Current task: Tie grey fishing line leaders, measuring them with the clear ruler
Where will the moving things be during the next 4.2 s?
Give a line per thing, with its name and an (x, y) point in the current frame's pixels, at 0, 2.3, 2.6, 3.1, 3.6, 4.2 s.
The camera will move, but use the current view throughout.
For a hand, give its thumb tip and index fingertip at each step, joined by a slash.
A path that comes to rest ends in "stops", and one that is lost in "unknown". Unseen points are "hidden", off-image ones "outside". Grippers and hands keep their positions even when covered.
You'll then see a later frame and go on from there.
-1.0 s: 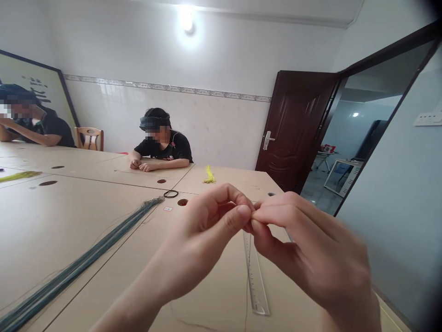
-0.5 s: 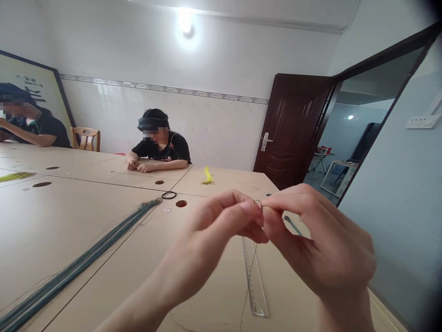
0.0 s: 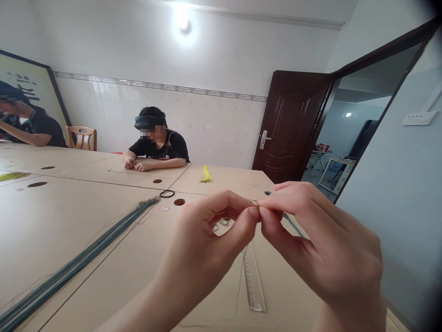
grey fishing line leader with hook: (257, 208) (249, 200) (222, 202) (197, 182) (223, 193) (262, 212)
clear plastic ruler: (252, 274) (262, 225) (355, 177) (350, 218) (361, 263) hidden
left hand: (253, 211)/(262, 225) (239, 203)/(252, 217) (214, 198)/(229, 217) (195, 182)/(208, 190) (219, 193)/(233, 214) (256, 220)/(272, 238)
right hand: (264, 210)/(265, 219) (253, 178)/(250, 182) (342, 165)/(335, 166) (419, 178)/(409, 185) (347, 246)/(274, 252) unknown

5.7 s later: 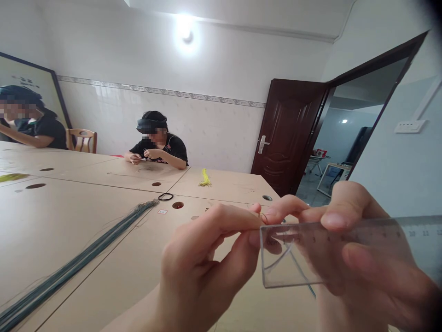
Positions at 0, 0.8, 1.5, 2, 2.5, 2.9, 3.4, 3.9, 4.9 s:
grey fishing line leader with hook: (262, 219) (262, 221) (234, 201) (247, 206) (259, 213) (265, 220) (270, 222) (264, 224) (269, 230)
clear plastic ruler: (356, 251) (356, 251) (245, 213) (247, 223) (254, 255) stops
left hand: (257, 225)/(275, 242) (263, 227)/(275, 244) (221, 209)/(244, 220) (231, 213)/(250, 221) (242, 222)/(256, 232) (255, 226)/(261, 236) (257, 219)/(267, 245) (259, 217)/(266, 244) (249, 228)/(266, 244)
right hand: (354, 247)/(356, 235) (353, 251)/(357, 241) (236, 215)/(239, 217) unknown

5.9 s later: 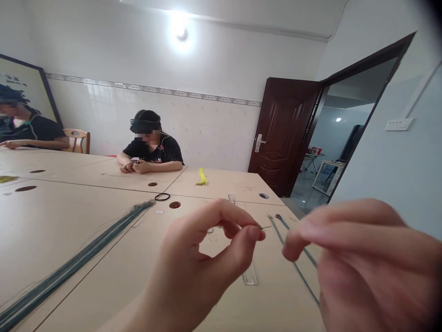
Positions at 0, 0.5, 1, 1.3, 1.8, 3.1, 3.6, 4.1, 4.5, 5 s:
grey fishing line leader with hook: (264, 228) (265, 237) (266, 242) (266, 242) (266, 240) (266, 239) (264, 238) (266, 238) (265, 242) (264, 246)
left hand: (245, 224)/(258, 238) (248, 233)/(261, 249) (248, 235)/(266, 250) (247, 237)/(266, 257) (246, 235)/(264, 254) (245, 235)/(258, 251) (243, 234)/(258, 248) (240, 236)/(257, 251) (241, 236)/(258, 251) (240, 245)/(254, 258)
right hand: (324, 264)/(299, 250) (270, 233)/(268, 241) (272, 230)/(268, 241) (275, 235)/(269, 250) (272, 230)/(267, 243) (268, 234)/(265, 241) (268, 234)/(267, 242) (275, 244)/(269, 240) (269, 236)/(266, 246) (266, 234)/(263, 246)

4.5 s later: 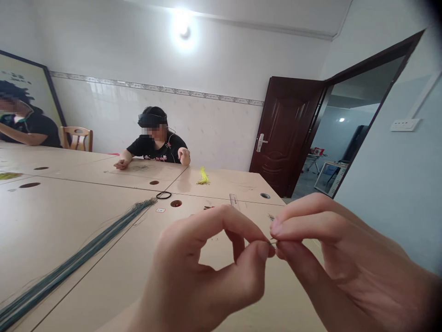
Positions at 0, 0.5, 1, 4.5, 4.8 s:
left hand: (247, 236)/(266, 252) (247, 245)/(262, 258) (247, 242)/(267, 255) (208, 308)/(209, 312) (151, 199)/(150, 200)
right hand: (277, 236)/(275, 247) (273, 234)/(271, 246) (276, 233)/(275, 245) (216, 225)/(218, 222) (216, 224)/(219, 222)

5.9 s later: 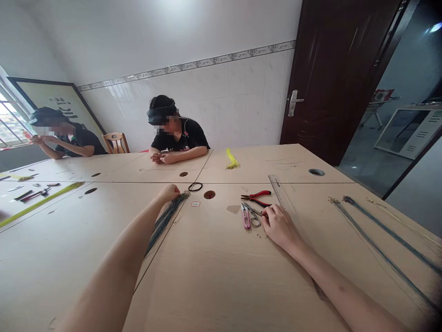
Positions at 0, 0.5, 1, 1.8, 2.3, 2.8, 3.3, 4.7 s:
grey fishing line leader with hook: (179, 193) (180, 189) (172, 175) outside (305, 174) hidden hidden hidden
left hand: (183, 189)/(181, 188) (181, 188)/(179, 188) (174, 172)/(172, 173) outside unknown
right hand: (260, 215)/(264, 214) (260, 215)/(264, 214) (260, 215)/(263, 214) (260, 216)/(263, 212) (274, 195)/(274, 193) unknown

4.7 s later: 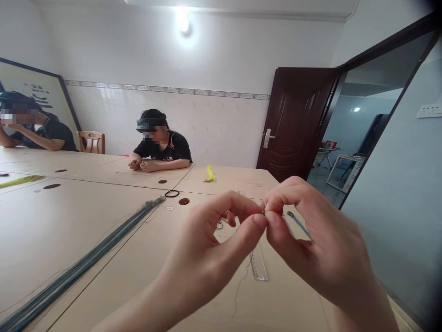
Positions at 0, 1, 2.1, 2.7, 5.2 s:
grey fishing line leader with hook: (264, 213) (263, 213) (259, 211) (262, 216) (195, 173)
left hand: (265, 217)/(268, 229) (256, 211)/(260, 230) (245, 217)/(253, 232) (256, 214)/(260, 235) (195, 172)/(200, 194)

